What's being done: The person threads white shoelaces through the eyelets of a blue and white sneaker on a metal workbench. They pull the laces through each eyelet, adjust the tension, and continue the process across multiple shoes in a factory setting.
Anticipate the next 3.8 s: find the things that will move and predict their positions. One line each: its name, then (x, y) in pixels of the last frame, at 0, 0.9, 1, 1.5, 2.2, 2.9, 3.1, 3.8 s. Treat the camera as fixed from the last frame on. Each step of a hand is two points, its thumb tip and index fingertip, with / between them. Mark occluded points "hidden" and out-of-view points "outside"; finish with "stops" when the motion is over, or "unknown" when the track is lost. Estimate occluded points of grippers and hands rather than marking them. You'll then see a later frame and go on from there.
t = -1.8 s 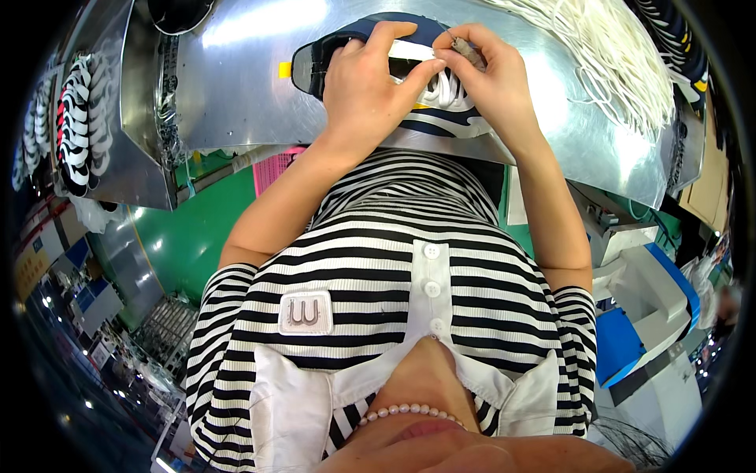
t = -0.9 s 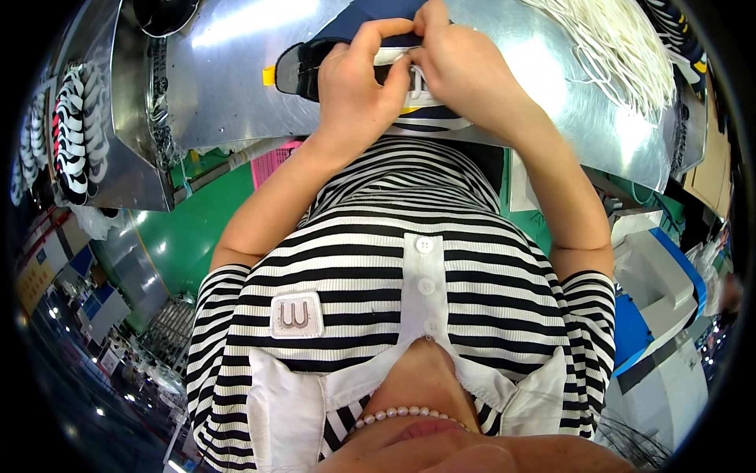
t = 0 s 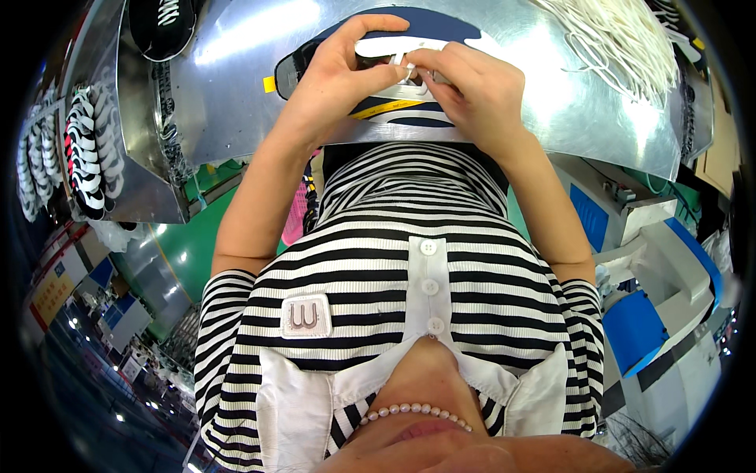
navy and white sneaker upper: (396, 69) (402, 54) (391, 59) (381, 71) (380, 70) (382, 74) (391, 84) (385, 93)
white shoelace: (410, 71) (424, 59) (412, 64) (409, 67) (409, 66) (412, 68) (427, 87) (413, 95)
small lacing hook tool: (439, 76) (424, 103) (437, 126) (443, 105) (432, 111) (487, 101) (478, 45) (452, 63)
left hand: (404, 67)/(408, 28) (399, 28)/(400, 7) (379, 64)/(378, 23) (374, 91)/(376, 72) (396, 100)/(383, 80) (389, 104)/(393, 83) (399, 121)/(401, 100) (401, 121)/(388, 85)
right hand: (430, 78)/(416, 64) (394, 115)/(388, 103) (411, 127)/(403, 113) (406, 100)/(409, 100) (421, 113)/(435, 108) (465, 107)/(479, 96) (455, 37)/(463, 25) (442, 75)/(447, 66)

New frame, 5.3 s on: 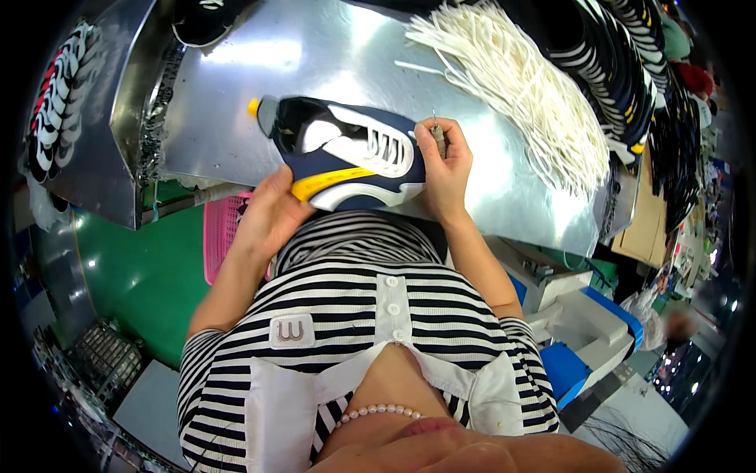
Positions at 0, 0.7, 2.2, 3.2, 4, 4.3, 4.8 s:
navy and white sneaker upper: (348, 154) outside (209, 5) stops
navy and white sneaker upper: hidden outside (354, 127) (374, 109) (355, 138) (362, 121) (355, 82)
white shoelace: (385, 148) outside stops
white shoelace: hidden hidden (492, 158) (395, 135) (392, 157) (395, 140) (388, 112)
small lacing hook tool: (438, 137) (408, 89) hidden (420, 150) (451, 127) (463, 119) (449, 116)
left hand: (290, 173)/(301, 157) outside (326, 115)/(314, 102) (395, 114)/(399, 112) (387, 149)/(391, 128) (372, 118)/(376, 121) (357, 125)/(363, 109)
right hand: (415, 132)/(416, 132) (410, 98)/(411, 87) (391, 131)/(381, 112) (398, 147)/(417, 131) (399, 132)/(414, 124) (431, 127)/(450, 105) (426, 106)/(425, 100)

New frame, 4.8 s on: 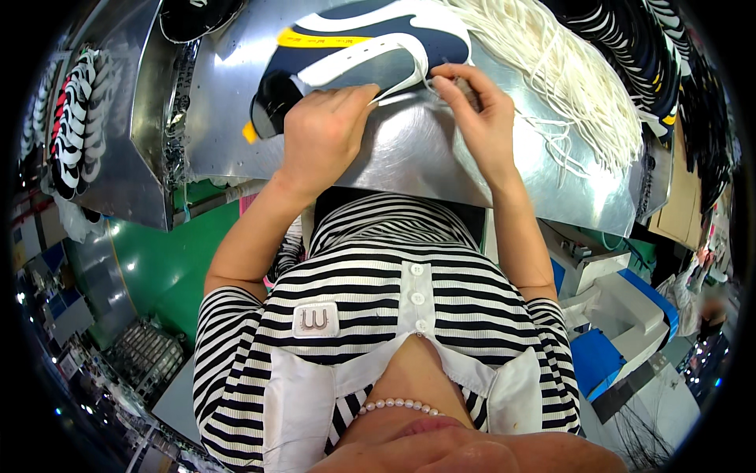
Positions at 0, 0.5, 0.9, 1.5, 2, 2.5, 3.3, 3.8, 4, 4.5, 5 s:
navy and white sneaker upper: (360, 65) (306, 9) (283, 18) (382, 109) (378, 110) (382, 107) (380, 114) (386, 112) (386, 112) (415, 118) (418, 109)
white shoelace: (399, 92) (359, 36) (412, 108) (424, 133) (418, 121) (419, 124) (433, 167) (419, 155) (421, 157) (347, 77) (342, 67)
small lacing hook tool: (464, 90) (432, 78) (489, 237) (453, 102) (439, 141) (433, 136) (488, 108) (486, 110) (481, 112) (519, 132) (514, 127)
left hand: (369, 108)/(373, 92) (307, 61)/(305, 39) (306, 40)/(300, 20) (411, 122)/(402, 107) (414, 112)/(399, 106) (411, 118)/(404, 107) (388, 145)/(393, 136) (393, 117)/(395, 117) (401, 114)/(401, 109) (197, 61)/(196, 54) (203, 32)/(201, 29)
right hand: (438, 82)/(437, 75) (397, 86)/(399, 83) (471, 233)/(474, 227) (427, 103)/(433, 92) (430, 142)/(438, 138) (429, 135)/(439, 130) (455, 114)/(477, 92) (445, 108)/(467, 97) (442, 112)/(463, 100) (483, 132)/(498, 115) (488, 127)/(503, 116)

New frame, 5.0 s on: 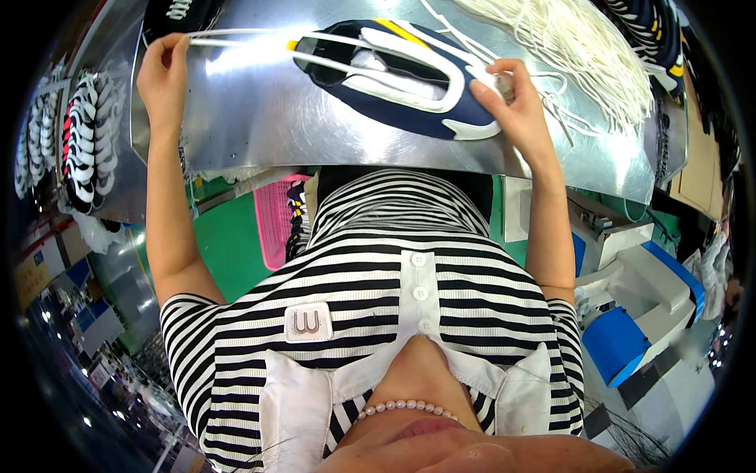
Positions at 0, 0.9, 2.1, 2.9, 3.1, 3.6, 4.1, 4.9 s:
navy and white sneaker upper: (402, 78) (415, 87) (401, 91) (403, 86) (403, 90) (395, 89) (398, 90) (405, 92)
white shoelace: (325, 47) (440, 142) (436, 121) (434, 115) (438, 116) (340, 47) (427, 77) (432, 100)
small lacing hook tool: (506, 86) (506, 97) (464, 104) hidden hidden hidden hidden (444, 123)
left hand: (186, 35)/(185, 33) (370, 134)/(376, 127) (427, 91)/(415, 83) (417, 81)/(416, 95) (424, 93)/(416, 71) (106, 98)/(113, 45) (296, 91)/(292, 87) (413, 113)/(398, 94)
right hand: (476, 88)/(494, 77) (473, 98)/(498, 84) (444, 100)/(460, 88) (468, 81)/(470, 79) (449, 66)/(446, 59) (457, 56)/(461, 51) (458, 54)/(463, 47) (437, 126)/(447, 110)

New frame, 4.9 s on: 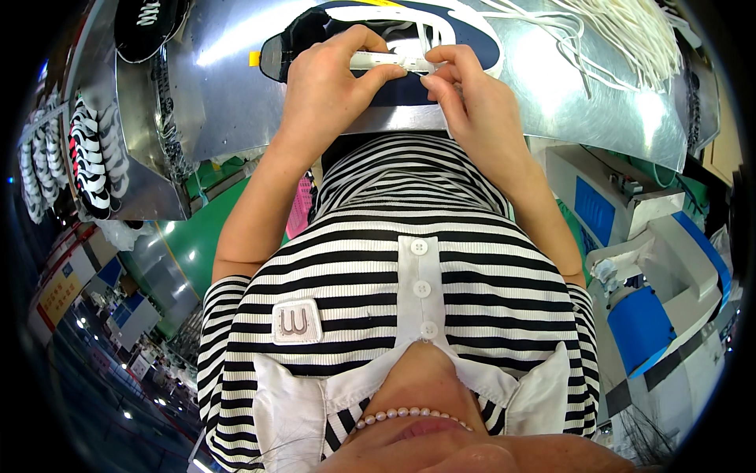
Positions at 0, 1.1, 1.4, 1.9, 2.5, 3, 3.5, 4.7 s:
navy and white sneaker upper: (384, 50) (372, 62) (379, 68) (365, 70) (373, 71) (369, 71) (371, 73) (378, 58)
white shoelace: (416, 53) (403, 86) (404, 59) (398, 63) (402, 62) (399, 65) (398, 69) (409, 49)
small lacing hook tool: (435, 78) (426, 61) (427, 48) (429, 25) (433, 28) (432, 21) (452, 43) (481, 32)
left hand: (396, 71)/(376, 53) (392, 102)/(385, 92) (393, 105)/(381, 72) (389, 56)/(362, 24) (390, 58)/(375, 32) (394, 59)/(370, 27) (396, 60)/(371, 29) (377, 46)/(367, 10)
right hand: (426, 82)/(435, 62) (401, 74)/(395, 62) outside (394, 37)/(395, 31) (403, 43)/(400, 28) (399, 31)/(397, 24) (408, 51)/(412, 30) (467, 32)/(470, 10)

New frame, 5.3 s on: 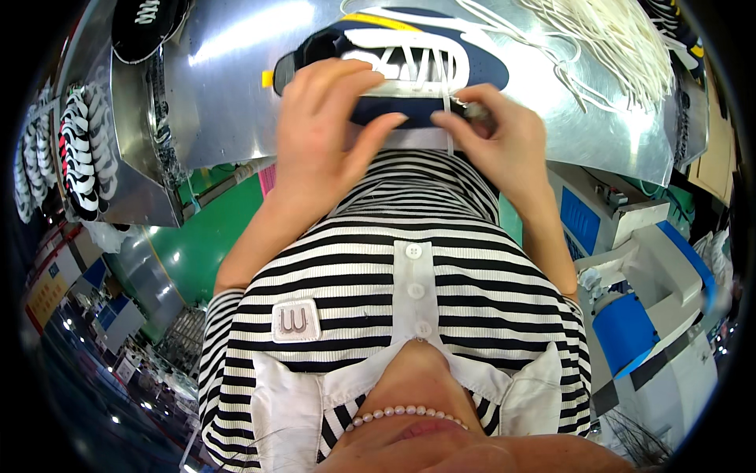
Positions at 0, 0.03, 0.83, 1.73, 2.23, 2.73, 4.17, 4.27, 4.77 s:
navy and white sneaker upper: (393, 66) (393, 66) (377, 55) (381, 58) (382, 58) (373, 68) (369, 72) (361, 74) (354, 80)
white shoelace: (428, 64) (428, 64) (415, 54) (429, 59) (428, 55) (413, 58) (415, 75) (406, 78) (390, 75)
small lacing hook tool: (476, 112) (467, 118) (451, 87) (472, 45) (459, 97) (435, 92) (492, 31) (498, 25) (411, 34)
left hand: (386, 110)/(378, 73) (397, 109)/(391, 74) (402, 79)/(396, 57) (412, 81)/(400, 59) (414, 80)/(400, 61) (410, 94)/(395, 77) (389, 107)/(394, 87) (381, 100)/(384, 66) (370, 59)/(344, 33)
right hand: (438, 118)/(459, 104) (439, 116)/(458, 104) (424, 90)/(427, 87) (442, 38)/(443, 26) (451, 96)/(458, 89) (427, 91)/(440, 85) outside (471, 20)/(472, 5) (380, 45)/(380, 37)

